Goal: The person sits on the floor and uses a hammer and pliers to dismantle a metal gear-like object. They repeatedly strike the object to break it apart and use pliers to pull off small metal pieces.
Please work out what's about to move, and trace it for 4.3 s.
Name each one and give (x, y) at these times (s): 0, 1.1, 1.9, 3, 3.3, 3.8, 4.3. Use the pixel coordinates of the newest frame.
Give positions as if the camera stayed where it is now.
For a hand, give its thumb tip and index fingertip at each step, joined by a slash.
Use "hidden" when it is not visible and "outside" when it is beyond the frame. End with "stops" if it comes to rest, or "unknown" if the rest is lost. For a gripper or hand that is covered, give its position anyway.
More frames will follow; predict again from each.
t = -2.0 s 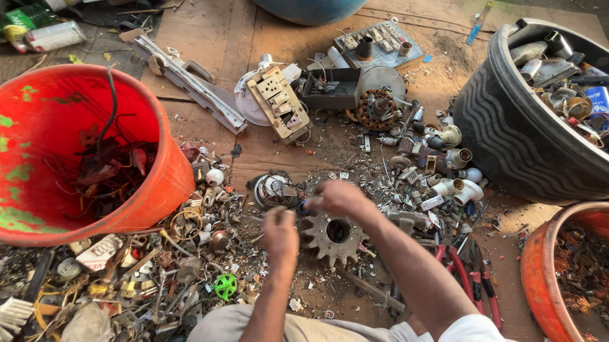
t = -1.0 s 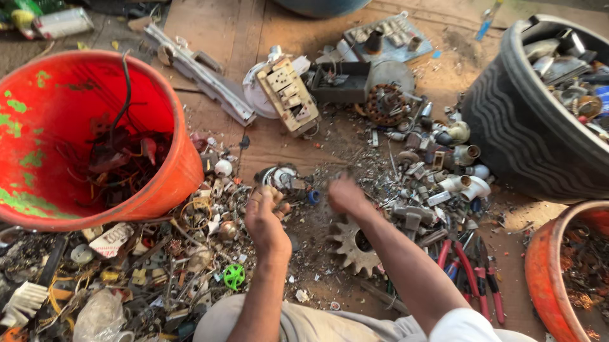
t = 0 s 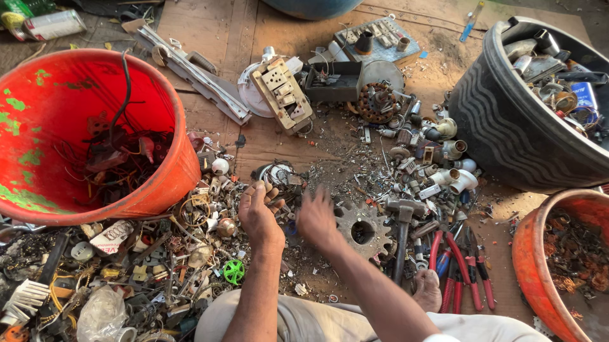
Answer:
small metal scrap piece: hidden (325, 201) (345, 225) (335, 210) (333, 210) (341, 210) (318, 198)
left hand: (260, 187)/(263, 183) (318, 203)/(321, 200) (345, 224)/(349, 221) (332, 209)/(334, 214) (325, 202)/(331, 209) (335, 207)/(333, 201) (319, 197)/(320, 195)
right hand: (298, 211)/(311, 187) (333, 206)/(333, 195) (349, 226)/(345, 221) (352, 228)/(357, 218) (347, 246)/(341, 234) (355, 216)/(352, 213) (418, 169)/(416, 154)

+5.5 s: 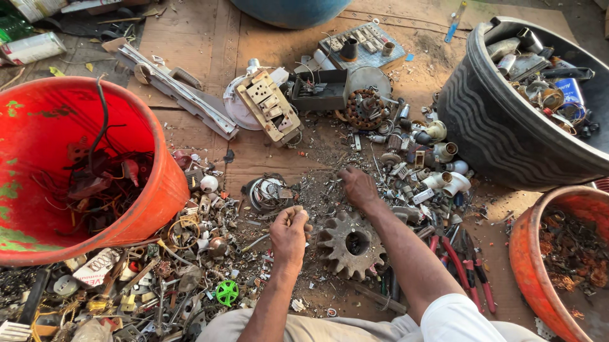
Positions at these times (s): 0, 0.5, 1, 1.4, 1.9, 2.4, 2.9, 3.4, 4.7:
pliers with red and black handles: (474, 267) (474, 267) (474, 267) (474, 267) (474, 267) (474, 267) (474, 267) (460, 255) (404, 260)
small metal scrap piece: (296, 211) (299, 211) (286, 209) (294, 208) (323, 230) (314, 224) (317, 223) (314, 223) (325, 223)
left hand: (303, 212)/(305, 209) (304, 212)/(306, 211) (291, 209)/(292, 206) (297, 210)/(296, 206) (327, 233)/(325, 227) (320, 226)/(317, 223) stops
right hand: (338, 179)/(338, 179) (334, 183)/(337, 184) (328, 189)/(329, 189) (316, 188)/(316, 190) (367, 258)/(364, 251) (378, 293)/(379, 290) (379, 302)/(380, 296) (453, 257)/(463, 260) (423, 286)/(403, 254)

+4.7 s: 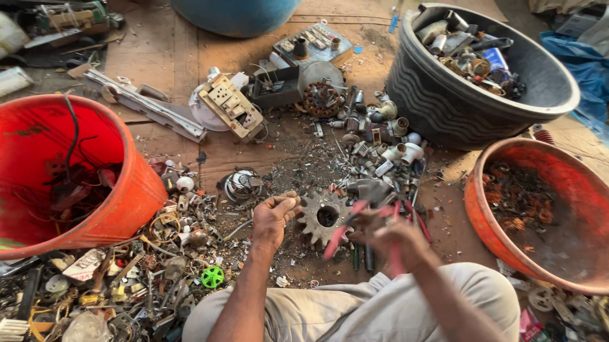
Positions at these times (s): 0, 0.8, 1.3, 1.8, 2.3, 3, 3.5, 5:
pliers with red and black handles: (366, 219) (317, 247) (314, 240) (312, 242) (323, 248) (308, 257) (301, 269) (320, 285)
small metal scrap piece: (295, 199) (299, 207) (300, 208) (298, 211) (297, 214) hidden hidden (307, 210)
left hand: (291, 200)/(291, 198) (296, 207)/(294, 207) (289, 205)/(304, 207) (283, 206)/(298, 204) (284, 211)/(289, 205) (445, 158)/(461, 165) (248, 203)/(251, 201) (312, 218)/(304, 206)
right hand: (381, 233)/(363, 212) (314, 263)/(305, 246) (304, 257)/(310, 248) (307, 258)/(312, 247) (313, 258)/(313, 250) (298, 269)/(298, 270) (300, 280)/(305, 277) (365, 216)/(372, 211)

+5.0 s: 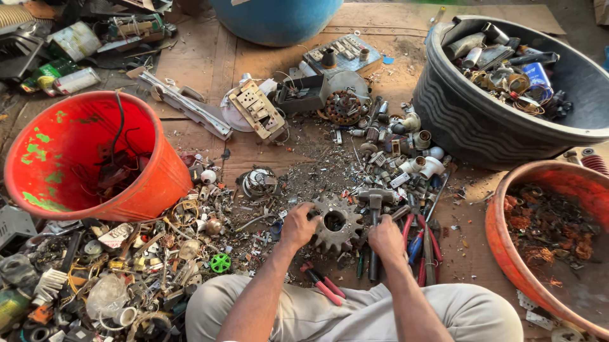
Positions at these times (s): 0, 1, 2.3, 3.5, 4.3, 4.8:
steel hammer: (375, 213) (376, 212) (357, 200) (358, 207) (339, 221) (368, 223)
left hand: (321, 218)/(315, 206) (320, 220)/(316, 212) (320, 219)/(318, 213) (296, 203)/(295, 197) stops
right hand: (376, 223)/(384, 219) (374, 216)/(379, 224) (354, 220)/(356, 215) (355, 229)/(360, 221) (346, 239)/(350, 234) (353, 234)/(356, 228)

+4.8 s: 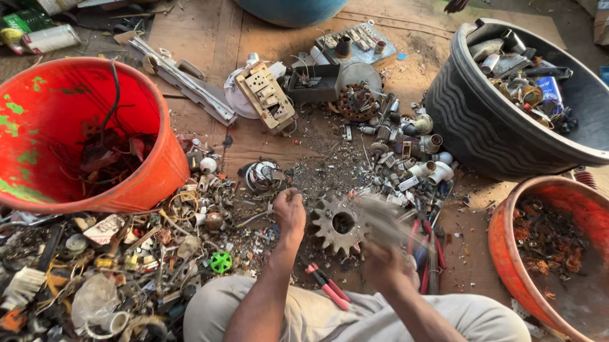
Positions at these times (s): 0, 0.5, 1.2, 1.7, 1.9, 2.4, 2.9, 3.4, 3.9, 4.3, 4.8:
steel hammer: (383, 231) (438, 241) (371, 212) (354, 217) (352, 218) (353, 218) (351, 219) (353, 219) (357, 215) (356, 217) (352, 218)
left hand: (298, 197)/(296, 193) (295, 198)/(293, 194) (327, 218)/(325, 214) (325, 214)/(323, 211) (329, 216)/(324, 210) (327, 214)/(323, 210) (328, 214)/(325, 211) (326, 214)/(322, 208) (326, 216)/(323, 209) stops
right hand: (364, 240)/(365, 233) (394, 242)/(389, 234) (366, 223)/(368, 232) (353, 231)/(360, 236) (352, 232)/(360, 235) (354, 232)/(361, 236) (352, 235)/(360, 234) (354, 233)/(363, 234) (357, 234)/(366, 234) (358, 233)/(364, 231) (354, 232)/(359, 238)

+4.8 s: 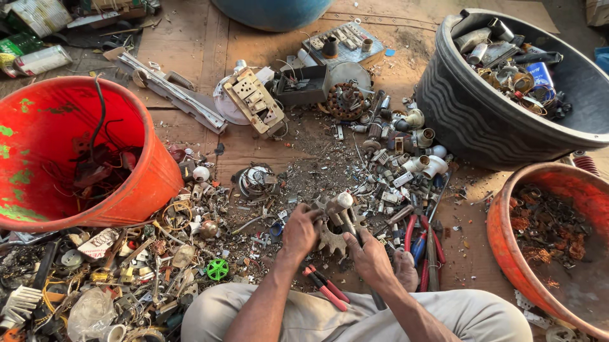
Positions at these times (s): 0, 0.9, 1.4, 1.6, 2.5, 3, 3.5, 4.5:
steel hammer: (344, 219) (350, 226) (408, 218) (340, 223) (348, 216) (335, 219) (336, 227) (361, 211)
left hand: (320, 221)/(319, 214) (268, 193)/(274, 189) (267, 194)/(276, 191) (269, 196)/(278, 195) (273, 202)/(279, 201) (272, 203)/(281, 202) (276, 201)/(285, 200) (318, 219)/(316, 218)
right hand: (346, 233)/(353, 239) (345, 243)/(352, 238) (376, 238)/(371, 236) (348, 245)/(352, 236) (352, 241)/(359, 234) (337, 242)/(350, 241) (338, 247)/(351, 246) (356, 224)/(358, 235)

